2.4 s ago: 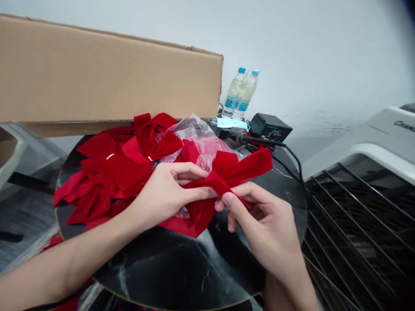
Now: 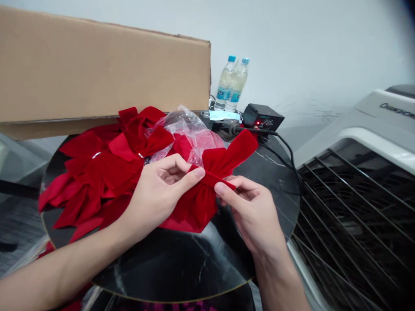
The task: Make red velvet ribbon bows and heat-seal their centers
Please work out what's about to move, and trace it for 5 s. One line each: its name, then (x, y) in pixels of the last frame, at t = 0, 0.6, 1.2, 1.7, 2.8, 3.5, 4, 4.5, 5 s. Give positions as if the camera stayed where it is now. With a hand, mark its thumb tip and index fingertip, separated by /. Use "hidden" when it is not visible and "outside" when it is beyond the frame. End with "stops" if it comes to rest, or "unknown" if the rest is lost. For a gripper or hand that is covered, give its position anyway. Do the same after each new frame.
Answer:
red velvet ribbon bow: (209, 181) (209, 182) (207, 184) (209, 183) (203, 198) (195, 178) (196, 183) (198, 195) (196, 206)
short red velvet strip: (213, 180) (212, 180) (212, 184) (214, 182) (205, 192) (203, 182) (205, 191) (200, 196) (197, 200)
left hand: (207, 173)/(190, 180) (210, 177)/(197, 168) (211, 183)/(195, 171) (208, 184)/(207, 181) (205, 198)/(203, 203) (196, 176)/(184, 173) (197, 181)/(189, 180) (207, 203)/(196, 192) (202, 210)/(201, 172)
right hand: (216, 186)/(220, 192) (216, 187)/(220, 192) (217, 192)/(222, 195) (215, 187)/(222, 192) (231, 228)/(221, 236) (207, 308)/(180, 284) (225, 195)/(209, 192) (220, 210)/(207, 206) (206, 203)/(204, 203)

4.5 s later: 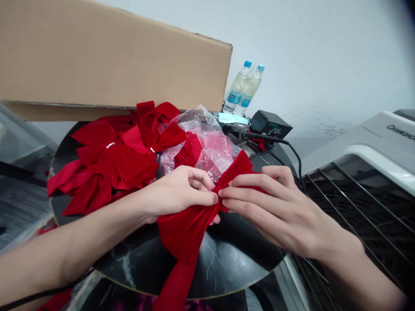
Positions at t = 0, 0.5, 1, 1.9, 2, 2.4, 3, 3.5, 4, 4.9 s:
red velvet ribbon bow: (217, 195) (212, 205) (215, 204) (218, 191) (219, 190) (213, 178) (211, 179) (207, 167) (201, 158) (196, 149)
left hand: (226, 203)/(213, 191) (218, 210)/(216, 172) (227, 210)/(222, 170) (224, 203)/(216, 193) (227, 198)/(217, 192) (222, 180)/(211, 177) (220, 178)/(211, 175) (215, 164)/(205, 164) (209, 156)/(198, 157) (204, 147)/(196, 146)
right hand: (242, 212)/(226, 207) (223, 204)/(220, 204) (223, 199)/(221, 204) (233, 202)/(227, 198) (236, 200)/(230, 195) (220, 195)/(217, 187) (219, 190)/(215, 188) (214, 193)/(212, 183) (227, 187)/(227, 179) (214, 263)/(221, 277)

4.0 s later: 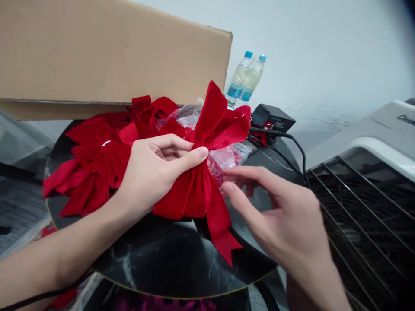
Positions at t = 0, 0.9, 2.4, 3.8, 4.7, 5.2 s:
red velvet ribbon bow: (201, 154) (196, 145) (219, 175) (222, 176) (217, 177) (213, 179)
short red velvet strip: hidden hidden (222, 176) (222, 178) (217, 178) (213, 180)
black soldering iron: (255, 130) (255, 130) (255, 130) (261, 134) (323, 149) (280, 188)
left hand: (209, 152)/(198, 153) (204, 142)/(195, 142) (224, 179)/(219, 162) (222, 178)/(225, 176) (215, 179)/(217, 174) (210, 184)/(217, 177)
right hand: (229, 185)/(228, 176) (216, 263)/(224, 277) (308, 149)/(307, 163) (257, 135)/(260, 133) (325, 147)/(328, 149) (274, 187)/(278, 186)

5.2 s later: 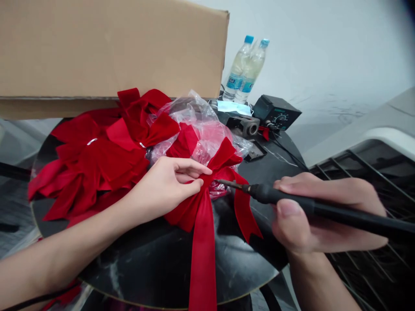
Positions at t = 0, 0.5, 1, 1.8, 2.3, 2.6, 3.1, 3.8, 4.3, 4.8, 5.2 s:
black soldering iron: hidden (267, 200) (263, 199) (259, 197) (267, 205) (257, 207) (250, 205) hidden (314, 133) (264, 127) (259, 126)
right hand: (274, 188)/(279, 188) (258, 198)/(263, 193) (255, 198)/(263, 195) (248, 194)/(259, 193) (263, 204)/(266, 200) (256, 208)/(259, 203) (247, 203)/(255, 202) (279, 203)/(278, 196) (317, 129)/(323, 135) (261, 131)/(263, 127) (254, 128)/(256, 126)

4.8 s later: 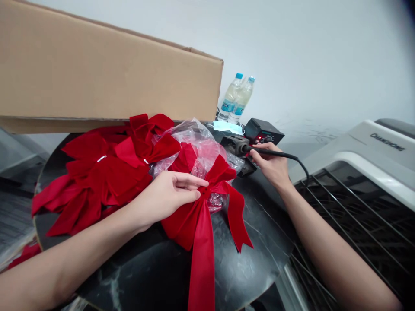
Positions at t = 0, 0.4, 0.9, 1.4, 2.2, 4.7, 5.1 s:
red velvet ribbon bow: (206, 190) (206, 194) (207, 191) (212, 194) (213, 203) outside hidden
short red velvet strip: (205, 191) (206, 195) (207, 192) (212, 194) (214, 204) hidden hidden
left hand: (204, 194)/(209, 187) (207, 196)/(212, 189) (206, 193)/(196, 180) (213, 194)/(203, 179) (216, 198)/(213, 200) outside outside/(27, 192)
right hand: (251, 152)/(253, 148) (245, 149)/(247, 147) (253, 175)/(254, 186) (237, 200)/(231, 191) (232, 207)/(223, 203) (202, 229)/(209, 235) (89, 169)/(100, 164)

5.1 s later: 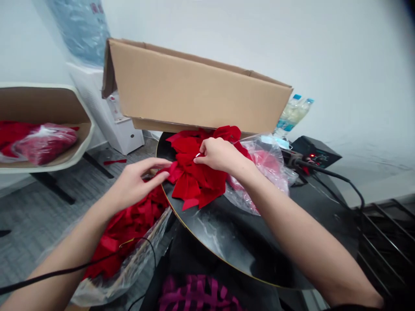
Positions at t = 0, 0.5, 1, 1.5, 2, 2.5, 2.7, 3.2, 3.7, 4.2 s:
red velvet ribbon bow: (198, 156) (303, 103) outside (308, 227) (278, 203) stops
short red velvet strip: hidden hidden hidden (255, 161) (274, 154) (275, 168) (281, 165) (285, 166) (287, 167) (285, 171)
left hand: (167, 174)/(170, 166) (182, 176)/(182, 175) (300, 174)/(296, 156) (303, 221)/(302, 222) (277, 194)/(280, 188) (279, 172)/(277, 166) (282, 167)/(281, 164) (285, 169)/(282, 158) (282, 170)/(283, 164) (283, 172)/(281, 164)
right hand: (197, 159)/(203, 156) (307, 102)/(298, 83) outside/(367, 217) (259, 173)/(255, 173) (279, 160)/(277, 159) (287, 172)/(285, 155) (288, 171)/(285, 164) (291, 169)/(290, 168) (288, 172)/(285, 159) (286, 175)/(281, 167)

